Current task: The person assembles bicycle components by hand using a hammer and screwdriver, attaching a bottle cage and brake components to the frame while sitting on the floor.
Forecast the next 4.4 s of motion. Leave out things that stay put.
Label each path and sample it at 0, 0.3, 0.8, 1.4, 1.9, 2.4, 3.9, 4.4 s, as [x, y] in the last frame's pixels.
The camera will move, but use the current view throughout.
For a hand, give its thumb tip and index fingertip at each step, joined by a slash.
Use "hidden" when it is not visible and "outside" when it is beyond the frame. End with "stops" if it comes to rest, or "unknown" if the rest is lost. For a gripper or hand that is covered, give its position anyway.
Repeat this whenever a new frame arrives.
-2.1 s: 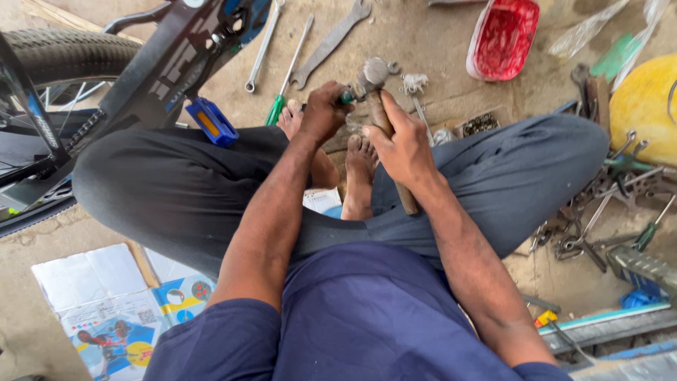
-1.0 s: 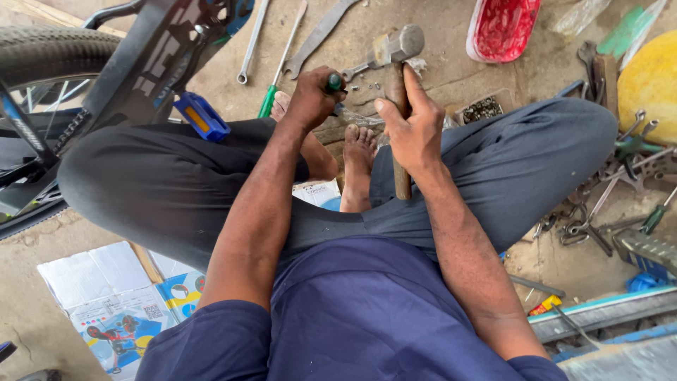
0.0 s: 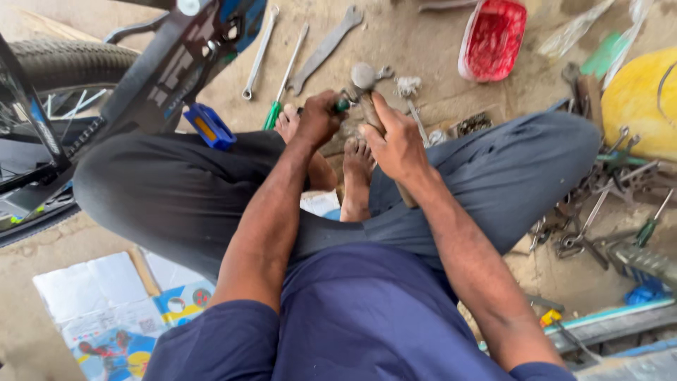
wooden-handled hammer: [376, 119] [370, 121] [377, 124] [383, 126] [407, 115] [370, 155] [370, 149] [370, 149]
green-handled screwdriver: [341, 105] [339, 104] [343, 105] [345, 108] [343, 94] [319, 37] [376, 123] [359, 88]
black plastic bottle cage: hidden hidden hidden hidden hidden [370, 91] [316, 150] [305, 148]
left hand: [346, 115]/[343, 105] [350, 110]/[342, 104] [351, 111]/[342, 106] [349, 117]/[346, 108] [353, 102]/[345, 97] [295, 20]/[319, 2] [349, 179]/[324, 136] [272, 115]/[301, 117]
right hand: [363, 127]/[376, 87] [359, 130]/[369, 90] [361, 132]/[378, 94] [365, 129]/[384, 97] [396, 113]/[400, 103] [385, 99]/[389, 100] [376, 124]/[350, 93] [357, 98]/[344, 83]

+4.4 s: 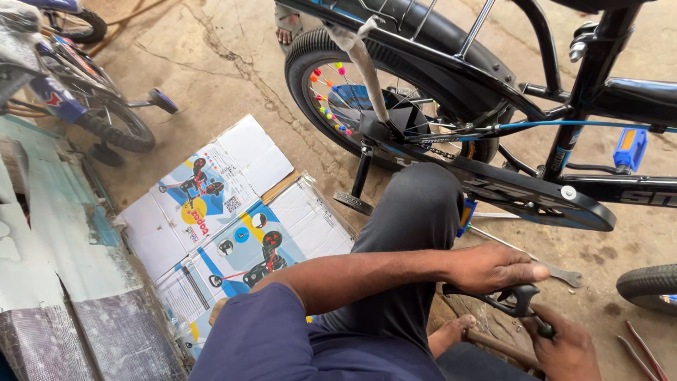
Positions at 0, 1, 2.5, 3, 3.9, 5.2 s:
green-handled screwdriver: [535, 322] [539, 328] [564, 317] [573, 306] [520, 320] [508, 303]
black plastic bottle cage: [506, 297] [526, 295] [542, 258] [531, 236] [519, 224] [523, 225]
left hand: [541, 272]/[523, 286] [551, 261]/[544, 279] [547, 297]/[554, 232] [532, 280]/[547, 215] [528, 251]/[523, 197] [520, 249]/[531, 207]
right hand: [525, 321]/[533, 307] [515, 327]/[515, 326] [547, 313]/[561, 297] [561, 308]/[576, 296] [509, 338]/[531, 319] [497, 324]/[523, 305]

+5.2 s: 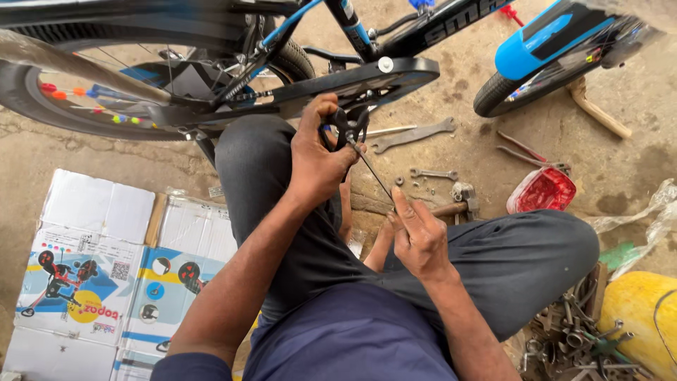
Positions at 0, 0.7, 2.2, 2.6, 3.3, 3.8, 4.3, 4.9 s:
green-handled screwdriver: [389, 194] [382, 215] [379, 207] [397, 213] [399, 216] [390, 219] [389, 219] [366, 216]
black plastic bottle cage: [347, 127] [343, 130] [345, 132] [348, 137] [347, 148] [348, 144] [348, 145] [339, 129]
left hand: [361, 147]/[338, 108] [342, 147]/[347, 128] [341, 153]/[351, 112] [352, 158]/[360, 126] [363, 157]/[351, 118] [360, 160]/[347, 120] [347, 164]/[349, 129] [342, 127]/[334, 117]
right hand: [396, 215]/[397, 187] [383, 237]/[379, 209] [375, 229]/[369, 200] [401, 242]/[399, 210] [403, 237]/[408, 210] [397, 244]/[397, 219] [398, 241]/[394, 219] [365, 236]/[368, 215]

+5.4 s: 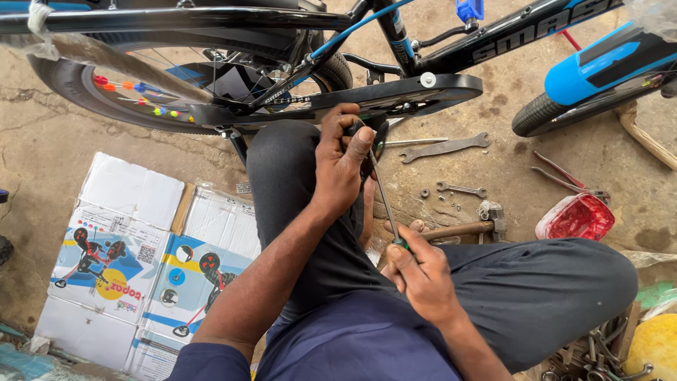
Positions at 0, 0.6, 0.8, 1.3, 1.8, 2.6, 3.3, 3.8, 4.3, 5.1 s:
green-handled screwdriver: [392, 224] [430, 213] [429, 218] [434, 202] [435, 203] [457, 174] [462, 168] [463, 178] [459, 175] [479, 181]
black plastic bottle cage: [368, 138] [366, 139] [363, 140] [382, 153] [374, 147] [423, 175] [421, 171] stops
left hand: [369, 131]/[365, 120] [387, 148]/[373, 138] [388, 153]/[378, 142] [381, 143]/[381, 130] [396, 158]/[379, 133] [432, 188]/[433, 149] [412, 163]/[417, 137] [407, 158]/[410, 154] [403, 150]/[405, 154] [405, 161]/[401, 147]
right hand: [393, 249]/[387, 226] [435, 224]/[432, 203] [441, 224]/[420, 218] [434, 218]/[434, 197] [435, 215]/[437, 197] [451, 188]/[452, 176] [437, 179]/[443, 176] [426, 189]/[437, 183] [426, 183]/[438, 172] [444, 186]/[452, 173]

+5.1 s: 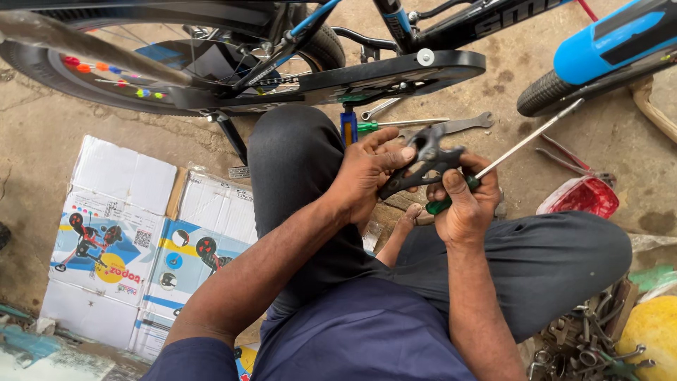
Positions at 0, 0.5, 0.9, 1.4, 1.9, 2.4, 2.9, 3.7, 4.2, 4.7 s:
green-handled screwdriver: [489, 169] [487, 168] [479, 167] [471, 146] [472, 131] [467, 109] [418, 185] [426, 194] [381, 173] [456, 167]
black plastic bottle cage: [422, 162] [419, 165] [422, 160] [396, 124] [414, 124] [372, 110] [363, 95] [364, 104] [359, 90] [373, 104]
left hand: [408, 150]/[404, 132] [414, 161]/[419, 163] [417, 178]/[429, 158] [408, 160]/[405, 133] [414, 166]/[419, 141] [382, 106]/[399, 84] [359, 96]/[377, 72] [378, 119]/[388, 111] [371, 101]/[379, 74] [375, 112]/[391, 94]
right hand: [451, 176]/[460, 161] [451, 175]/[457, 159] [444, 177]/[450, 158] [436, 155]/[443, 137] [451, 151]/[456, 116] [434, 145]/[449, 109] [413, 218]/[422, 184] [422, 224]/[428, 191] [367, 199]/[374, 174] [419, 170]/[411, 172]

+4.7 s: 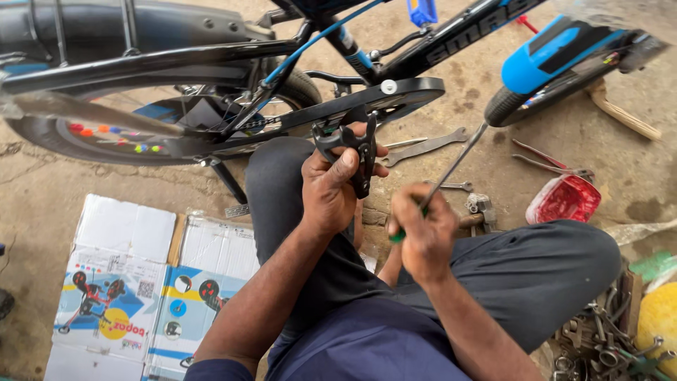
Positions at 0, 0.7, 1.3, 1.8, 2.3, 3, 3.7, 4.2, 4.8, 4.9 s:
green-handled screwdriver: [434, 193] [420, 164] [401, 228] [404, 226] [414, 217] [419, 206] [405, 232] [406, 228] [410, 204] [411, 224]
black plastic bottle cage: [349, 148] [361, 162] [351, 151] [349, 151] [356, 154] [356, 154] [343, 153] [360, 160] [353, 156] [352, 154]
left hand: [352, 155]/[364, 137] [370, 170]/[381, 158] [347, 148]/[366, 137] [353, 151]/[367, 141] [380, 175]/[375, 153] [373, 173]/[372, 157] [361, 179]/[360, 160] [375, 187]/[375, 168] [355, 183]/[353, 174] [356, 185]/[356, 173]
right hand: [401, 199]/[395, 202] [388, 168]/[385, 168] [397, 248]/[401, 213] [399, 246]/[404, 211] [423, 251]/[423, 213] [423, 245]/[417, 205] [410, 253]/[397, 215] [413, 256]/[409, 220] [424, 234]/[421, 200] [413, 246]/[406, 215]

